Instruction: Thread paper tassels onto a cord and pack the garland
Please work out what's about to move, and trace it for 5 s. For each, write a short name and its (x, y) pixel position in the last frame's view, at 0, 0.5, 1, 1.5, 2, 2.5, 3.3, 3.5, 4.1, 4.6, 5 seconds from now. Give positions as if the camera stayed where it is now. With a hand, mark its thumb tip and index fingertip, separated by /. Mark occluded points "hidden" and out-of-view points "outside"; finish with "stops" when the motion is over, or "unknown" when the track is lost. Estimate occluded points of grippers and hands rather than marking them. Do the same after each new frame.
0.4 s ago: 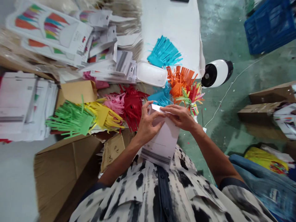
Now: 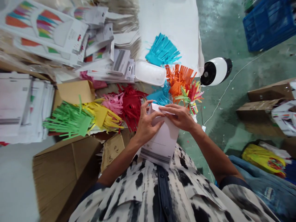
left hand: (163, 121)/(163, 116) (162, 110)/(158, 107) (165, 119)/(160, 109) (162, 122)/(160, 114) (161, 122)/(159, 114) (165, 125)/(160, 117) (166, 123)/(161, 115) (164, 115)/(159, 113) (166, 114)/(160, 114) (169, 127)/(161, 117) (167, 130)/(163, 122)
right hand: (166, 115)/(159, 108) (166, 116)/(159, 105) (165, 115)/(161, 106) (165, 116)/(161, 107) (165, 114)/(161, 107) (165, 116)/(160, 108) (167, 117)/(160, 110) (166, 118)/(159, 108) (167, 116)/(162, 111) (167, 121)/(164, 116) (164, 121)/(166, 119)

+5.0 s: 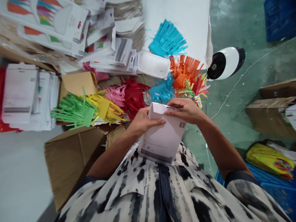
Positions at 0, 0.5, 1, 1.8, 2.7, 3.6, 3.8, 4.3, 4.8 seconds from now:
white printed garland box: (162, 133) (161, 133) (160, 132) (166, 126) (166, 127) (165, 127) (164, 128) (164, 131) (164, 126)
left hand: (168, 123)/(164, 115) (167, 120)/(162, 111) (155, 105)/(156, 108) (157, 93)/(157, 97) (162, 102)/(162, 103) (156, 109)/(157, 106) (158, 105)/(159, 99) (154, 111)/(155, 100) (158, 115)/(158, 119)
right hand: (165, 113)/(167, 112) (165, 113)/(174, 114) (171, 113)/(174, 114) (186, 104)/(184, 108) (185, 114)/(180, 109) (181, 117)/(183, 118) (180, 119)/(181, 118) (176, 113)/(175, 118) (160, 117)/(164, 119)

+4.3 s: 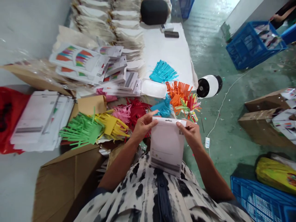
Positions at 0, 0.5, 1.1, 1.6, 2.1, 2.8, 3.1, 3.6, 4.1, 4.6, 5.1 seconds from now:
white printed garland box: (167, 145) (164, 141) (164, 137) (162, 117) (164, 112) stops
tan sticker backing sheet: (92, 105) (92, 105) (92, 105) (92, 105) (101, 99) (153, 109) (164, 117) (169, 132) (168, 137) (163, 137) (164, 135)
left hand: (160, 122)/(159, 114) (164, 124)/(164, 127) (154, 116)/(155, 115) (114, 116)/(115, 116) (99, 99)/(100, 99) (136, 104)/(130, 97) (151, 109)/(149, 110) (171, 119)/(172, 120) (172, 122)/(161, 128) (169, 122)/(158, 126) (171, 121)/(160, 125)
right hand: (177, 123)/(177, 128) (166, 126)/(168, 129) (171, 115)/(171, 117) (164, 99)/(166, 94) (151, 108)/(148, 107) (165, 108)/(162, 108) (178, 114)/(175, 114) (183, 122)/(182, 116) (179, 125)/(174, 123) (174, 123)/(171, 124) (176, 122)/(175, 121)

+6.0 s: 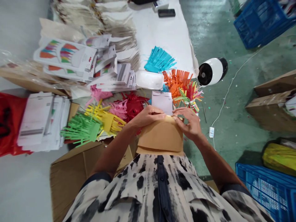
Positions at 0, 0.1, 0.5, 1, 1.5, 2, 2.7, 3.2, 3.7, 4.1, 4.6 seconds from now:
tan sticker backing sheet: (161, 136) (157, 134) (156, 138) (155, 136) (152, 125) (155, 122) (156, 121) (156, 121) (155, 121) (152, 118) (125, 87)
left hand: (166, 116)/(157, 121) (166, 117)/(157, 122) (163, 119)/(153, 125) (160, 119)/(156, 124) (156, 113)/(155, 116) (157, 109)/(157, 112) (157, 109)/(157, 111) (157, 109)/(157, 111) (156, 108)/(157, 110) (155, 105)/(154, 108) (117, 76)/(117, 80)
right hand: (173, 118)/(171, 117) (171, 119)/(169, 118) (168, 120)/(166, 122) (165, 119)/(163, 119) (168, 99)/(168, 100) (163, 95)/(163, 96) (162, 95)/(161, 96) (162, 95)/(162, 93) (163, 99)/(160, 95) (169, 98)/(163, 94) (175, 111)/(167, 107)

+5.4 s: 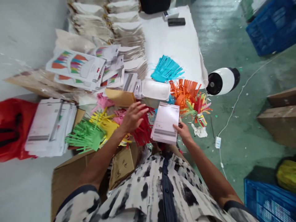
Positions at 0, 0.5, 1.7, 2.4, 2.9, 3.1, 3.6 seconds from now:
white printed garland box: (166, 123) (173, 124) (163, 148) (160, 142) (162, 119) (162, 118) (158, 115)
left hand: (140, 117)/(146, 108) (164, 134)/(163, 130) (153, 147)/(154, 142) (157, 138)/(156, 134) (170, 119)/(173, 113) (178, 119)/(181, 112) (175, 129)/(176, 123)
right hand: (172, 124)/(174, 124) (189, 138)/(190, 119) (175, 150)/(175, 137) (177, 146)/(175, 140) (197, 129)/(197, 126) (198, 116)/(203, 113) (194, 123)/(199, 122)

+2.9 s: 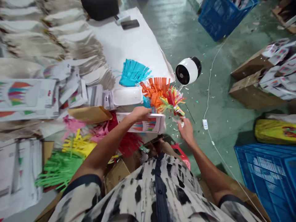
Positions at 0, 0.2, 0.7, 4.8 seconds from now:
white printed garland box: (142, 123) (142, 122) (138, 120) (150, 129)
left hand: (149, 121)/(151, 114) (157, 118)/(157, 110) (158, 128)/(157, 122) (148, 134)/(151, 132)
right hand: (176, 122)/(177, 119) (175, 109)/(179, 105) (171, 117)/(175, 115) (152, 143)/(143, 135)

